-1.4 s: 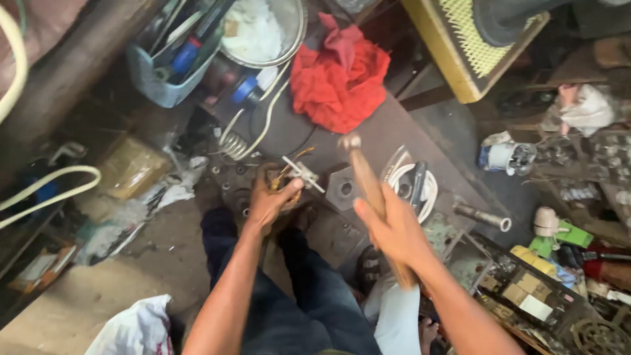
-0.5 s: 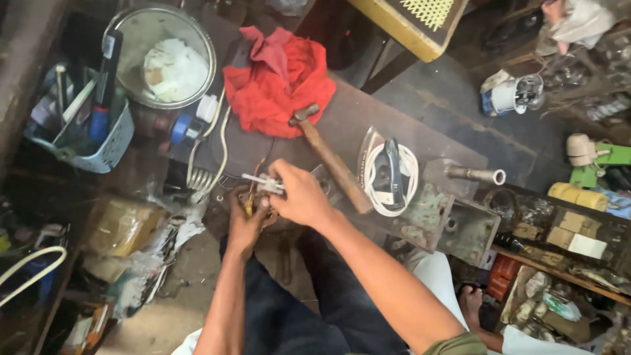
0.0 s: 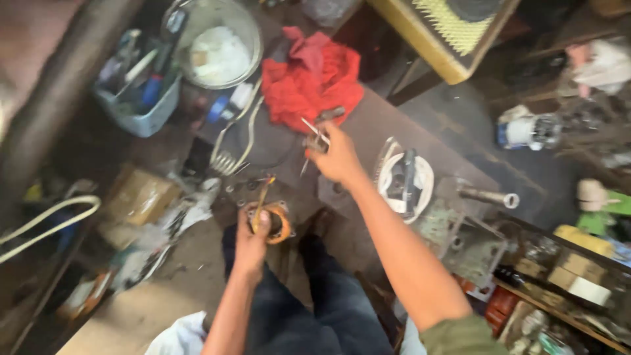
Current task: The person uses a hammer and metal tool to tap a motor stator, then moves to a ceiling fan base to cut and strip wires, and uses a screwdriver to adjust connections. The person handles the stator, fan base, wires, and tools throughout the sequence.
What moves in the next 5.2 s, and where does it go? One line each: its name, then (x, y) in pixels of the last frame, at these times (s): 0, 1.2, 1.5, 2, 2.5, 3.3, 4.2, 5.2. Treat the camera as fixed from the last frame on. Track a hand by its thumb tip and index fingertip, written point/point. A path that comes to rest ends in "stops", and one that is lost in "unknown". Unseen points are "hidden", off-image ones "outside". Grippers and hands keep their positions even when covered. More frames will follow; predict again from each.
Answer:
motor stator with orange windings: (270, 223) (339, 302) (310, 294) (268, 236) (275, 235) (284, 232) stops
wooden-handled hammer: (335, 123) (335, 123) (335, 123) (335, 123) (290, 182) (264, 263) (264, 207) (270, 213)
metal puller with T-handle: (317, 141) (286, 162) (286, 162) (286, 162) (286, 162) (286, 162) (286, 162) (334, 202)
left hand: (267, 211)/(262, 203) (334, 319)/(306, 273) (310, 296)/(300, 264) (266, 233)/(262, 223) (272, 227)/(266, 219) (283, 226)/(267, 220) stops
right hand: (308, 150)/(315, 131) (351, 328)/(368, 266) (318, 309)/(320, 266) (299, 193)/(302, 179) (328, 189)/(340, 175) (307, 257)/(316, 252) (317, 191)/(321, 169) (323, 199)/(321, 186)

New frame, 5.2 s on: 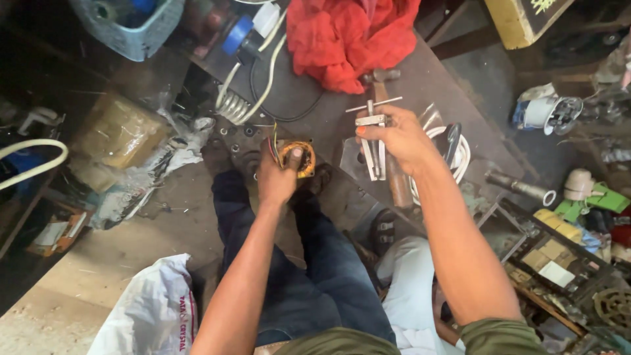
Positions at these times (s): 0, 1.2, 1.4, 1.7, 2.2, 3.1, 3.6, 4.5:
motor stator with orange windings: (297, 158) (297, 157) (296, 157) (291, 148) (290, 144) (291, 144) (292, 140) (294, 148)
wooden-handled hammer: (392, 153) (392, 153) (392, 153) (392, 153) (392, 153) (392, 153) (394, 137) (386, 177)
metal puller with T-handle: (373, 138) (335, 132) (328, 137) (320, 141) (319, 140) (323, 134) (325, 129) (323, 134)
left hand: (301, 149)/(277, 138) (303, 144)/(279, 133) (303, 140)/(276, 134) (309, 149)/(286, 131) (315, 144)/(288, 123) (318, 136)/(288, 119) (319, 134)/(295, 122) (317, 142)/(301, 139)
right hand: (363, 131)/(361, 115) (314, 140)/(328, 110) (314, 161)/(326, 117) (315, 153)/(321, 121) (315, 153)/(318, 117) (366, 119)/(380, 97) (387, 164)/(387, 164) (372, 189)/(373, 190)

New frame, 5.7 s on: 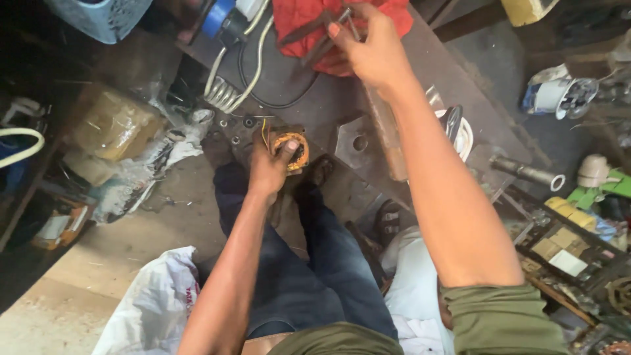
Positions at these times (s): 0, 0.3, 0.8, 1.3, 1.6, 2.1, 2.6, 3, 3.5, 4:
motor stator with orange windings: (290, 150) (290, 153) (334, 174) (343, 181) (366, 198) (383, 251) (298, 194) (276, 145) (277, 142) (286, 144)
metal puller with T-handle: (323, 35) (334, 4) (334, 4) (334, 4) (334, 4) (334, 4) (334, 4) (334, 4) (303, 25) (312, 27)
left hand: (294, 141)/(274, 125) (290, 139)/(287, 131) (332, 165)/(314, 148) (336, 188)/(320, 163) (341, 264)/(340, 193) (383, 266)/(346, 180) (292, 205)/(284, 162) (271, 149)/(264, 120) (272, 140)/(265, 116) (280, 139)/(272, 119)
right hand: (333, 30)/(338, 15) (345, 123)/(342, 113) (388, 183)/(353, 171) (356, 198)/(354, 162) (383, 204)/(370, 168) (397, 261)/(380, 203) (326, 186)/(314, 164) (352, 85)/(349, 79) (324, 5)/outside (349, 11)/outside

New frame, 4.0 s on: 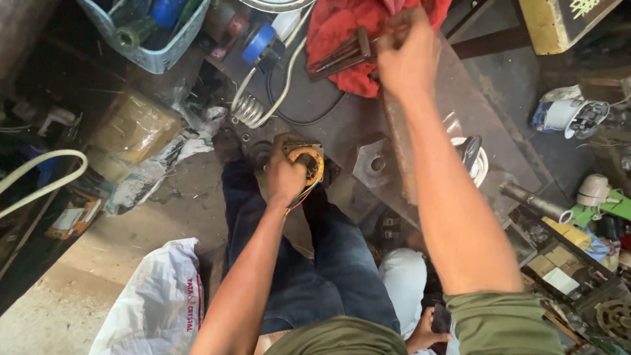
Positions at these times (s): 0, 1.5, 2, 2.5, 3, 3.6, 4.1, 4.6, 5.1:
motor stator with orange windings: (305, 164) (342, 146) (307, 165) (307, 160) (306, 163) (315, 160) (316, 163) (309, 164) (308, 166)
metal puller with T-handle: (350, 53) (400, 114) (372, 120) (366, 134) (374, 133) (351, 154) (350, 166) (328, 174) (326, 167)
left hand: (299, 157)/(293, 136) (325, 143)/(318, 131) (304, 156)/(292, 138) (306, 157)/(289, 133) (305, 158)/(288, 136) (315, 153)/(300, 132) (316, 157)/(303, 135) (331, 165)/(295, 132) (333, 168)/(290, 131)
right hand: (390, 37)/(397, 24) (413, 98)/(431, 96) (380, 115)/(391, 100) (366, 138)/(378, 115) (381, 133)/(405, 121) (355, 153)/(374, 142) (348, 159)/(367, 150) (335, 183)/(341, 152) (330, 188)/(331, 156)

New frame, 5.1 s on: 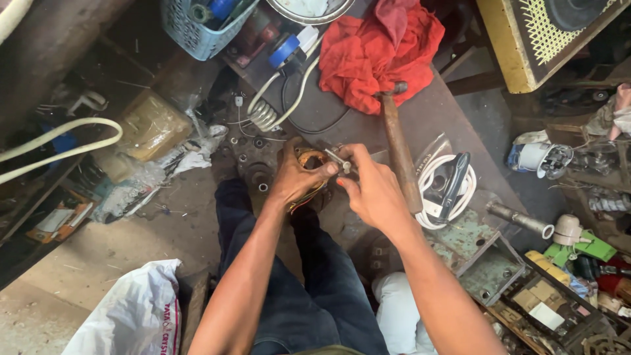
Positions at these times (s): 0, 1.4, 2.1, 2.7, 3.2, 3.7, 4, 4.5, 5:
motor stator with orange windings: (310, 170) (299, 169) (303, 166) (302, 168) (303, 165) (316, 220) (380, 333) outside outside
wooden-handled hammer: (399, 151) (399, 185) (374, 217) (366, 121) (369, 109) stops
metal puller with T-handle: (337, 163) (328, 159) (330, 151) (328, 151) (362, 133) (350, 67) stops
left hand: (335, 171)/(294, 139) (322, 166)/(287, 142) (327, 166)/(289, 140) (326, 164)/(290, 140) (314, 155)/(299, 139) (312, 212)/(309, 191) (363, 315)/(390, 287) outside outside
right hand: (340, 180)/(345, 153) (394, 194)/(394, 188) (375, 252)/(374, 240) (379, 143)/(399, 120) (363, 146)/(375, 126) (379, 188)/(381, 152) outside/(426, 307) outside outside

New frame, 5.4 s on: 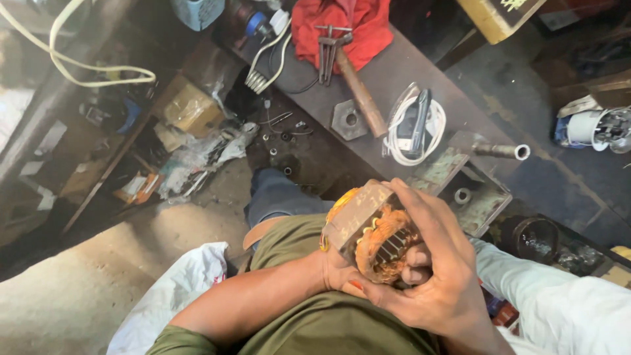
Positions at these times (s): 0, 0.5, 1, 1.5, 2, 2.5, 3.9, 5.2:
motor stator with orange windings: (370, 232) (409, 202) (421, 151) (423, 135) (343, 156) (174, 198) (137, 48) outside
left hand: (369, 195)/(407, 232) (380, 198)/(420, 224) (378, 178)/(423, 190) (387, 174)/(410, 180) (357, 170)/(393, 174) (300, 162)/(329, 156) (87, 209)/(95, 208) outside
right hand: (357, 280)/(402, 184) (356, 267)/(455, 168) (407, 229)/(415, 137) (407, 218)/(431, 113) (386, 227)/(383, 105) (306, 223)/(237, 172) (210, 92)/(219, 28) (17, 270)/(41, 249)

